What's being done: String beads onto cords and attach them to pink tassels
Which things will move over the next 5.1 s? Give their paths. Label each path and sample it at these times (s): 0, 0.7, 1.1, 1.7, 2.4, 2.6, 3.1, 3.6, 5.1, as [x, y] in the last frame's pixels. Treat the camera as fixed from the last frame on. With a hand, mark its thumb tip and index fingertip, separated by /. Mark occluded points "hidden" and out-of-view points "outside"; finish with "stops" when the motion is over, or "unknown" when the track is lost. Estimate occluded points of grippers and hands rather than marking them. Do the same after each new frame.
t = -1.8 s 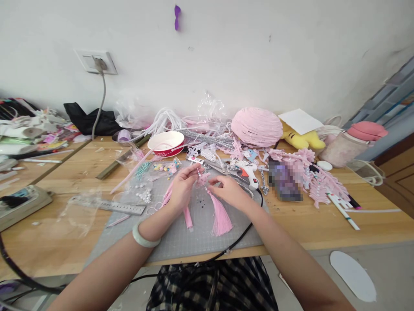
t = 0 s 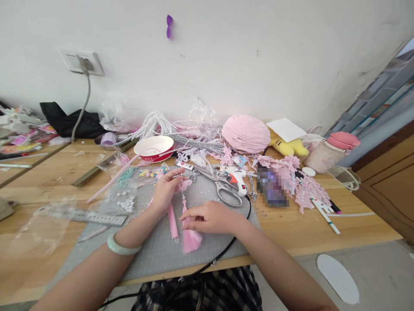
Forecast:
pink tassel with beads and flower charm: [186, 213] [185, 216] [186, 217] [186, 216] [186, 216] [185, 216] [185, 216] [184, 216] [194, 214]
right hand: [184, 228]/[179, 223] [274, 173]/[267, 179] [286, 172]/[274, 178] [279, 173]/[270, 183] [286, 172]/[274, 181] [285, 172]/[274, 180] [222, 186]/[221, 195] [180, 189]/[183, 193] [182, 187]/[184, 191]

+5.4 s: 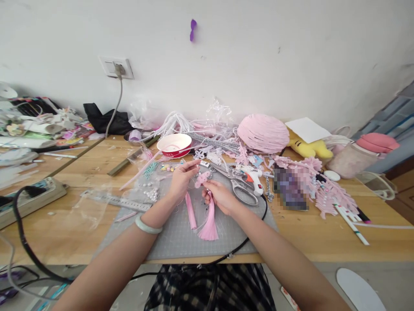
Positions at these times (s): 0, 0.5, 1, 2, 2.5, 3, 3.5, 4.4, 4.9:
pink tassel with beads and flower charm: [212, 209] [218, 207] [237, 203] [213, 192] [213, 193] [218, 193] [218, 194] [225, 206] [223, 204]
left hand: [201, 169]/[200, 161] [201, 169]/[201, 166] [204, 177]/[204, 173] [203, 192]/[207, 187] [205, 188]/[207, 191] [197, 184]/[201, 187] [205, 189]/[208, 183] [214, 191]/[217, 185] [215, 189]/[213, 186]
right hand: [201, 183]/[202, 186] [205, 185]/[206, 189] [224, 192]/[226, 196] [219, 194]/[219, 194] [218, 192]/[217, 195] [224, 193]/[224, 198] [222, 195]/[224, 199] [212, 185]/[214, 193] [209, 187]/[211, 191]

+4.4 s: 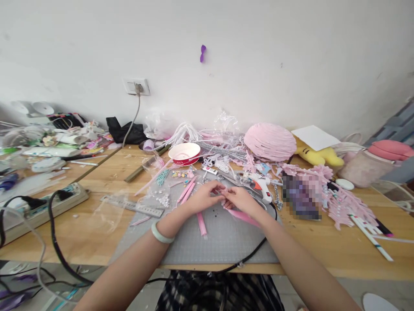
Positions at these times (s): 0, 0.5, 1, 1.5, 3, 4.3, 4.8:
pink tassel with beads and flower charm: [234, 213] [232, 211] [231, 211] [230, 208] [229, 202] stops
left hand: [223, 197]/[226, 191] [223, 195]/[222, 193] [221, 193]/[221, 193] [221, 188]/[219, 198] [221, 186]/[221, 192] [219, 183]/[221, 191] [223, 183]/[222, 187]
right hand: [220, 192]/[222, 200] [218, 194]/[220, 197] [218, 193]/[222, 200] [220, 191]/[223, 201] [227, 189]/[225, 192] [222, 186]/[222, 194] [220, 187]/[224, 189]

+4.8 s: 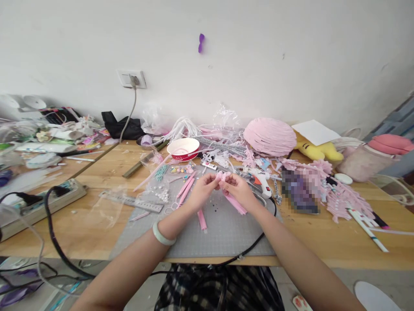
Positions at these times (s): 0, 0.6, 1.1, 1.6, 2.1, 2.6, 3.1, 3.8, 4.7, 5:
pink tassel with beads and flower charm: [230, 198] [229, 199] [228, 199] [225, 205] [220, 203] [222, 205] [221, 202] [231, 201] [235, 205] [233, 201]
left hand: [223, 178]/[222, 182] [222, 179]/[218, 185] [224, 180]/[222, 187] [224, 181]/[222, 187] [220, 183]/[219, 189] [225, 188]/[224, 196] [220, 179]/[220, 186] [221, 182]/[216, 188] [225, 186]/[220, 190] [222, 183]/[219, 183]
right hand: [220, 181]/[224, 184] [224, 180]/[224, 184] [223, 181]/[222, 182] [223, 182]/[220, 185] [221, 182]/[220, 183] [223, 185]/[225, 192] [216, 189]/[218, 183] [221, 182]/[222, 184] [221, 188]/[223, 192] [223, 181]/[223, 185]

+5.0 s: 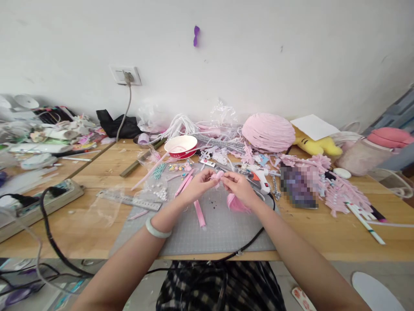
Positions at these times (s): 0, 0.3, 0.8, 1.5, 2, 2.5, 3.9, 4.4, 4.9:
pink tassel with beads and flower charm: [231, 198] [232, 198] [231, 199] [228, 200] [225, 197] [223, 197] [219, 196] [227, 200] [230, 206]
right hand: [220, 178]/[221, 182] [222, 175]/[221, 176] [224, 176]/[226, 181] [223, 175]/[226, 182] [221, 176]/[220, 178] [220, 180]/[218, 179] [218, 179]/[216, 187] [218, 177]/[217, 177] [216, 186]/[215, 192]

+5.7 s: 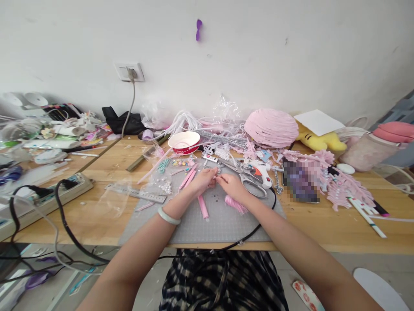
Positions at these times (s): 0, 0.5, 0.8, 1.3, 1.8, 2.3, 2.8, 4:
pink tassel with beads and flower charm: [230, 201] [234, 198] [234, 200] [234, 198] [232, 197] [233, 197] [233, 198] [227, 190]
left hand: [222, 172]/[225, 172] [220, 179]/[223, 167] [217, 181]/[221, 178] [219, 181]/[220, 178] [221, 176]/[220, 173] [222, 177]/[223, 171] [222, 178]/[216, 175] [222, 174]/[219, 173]
right hand: [217, 180]/[216, 185] [218, 175]/[221, 181] [217, 176]/[221, 183] [219, 176]/[221, 182] [220, 176]/[221, 180] [221, 177]/[222, 181] [220, 174]/[221, 181] [224, 169]/[225, 174]

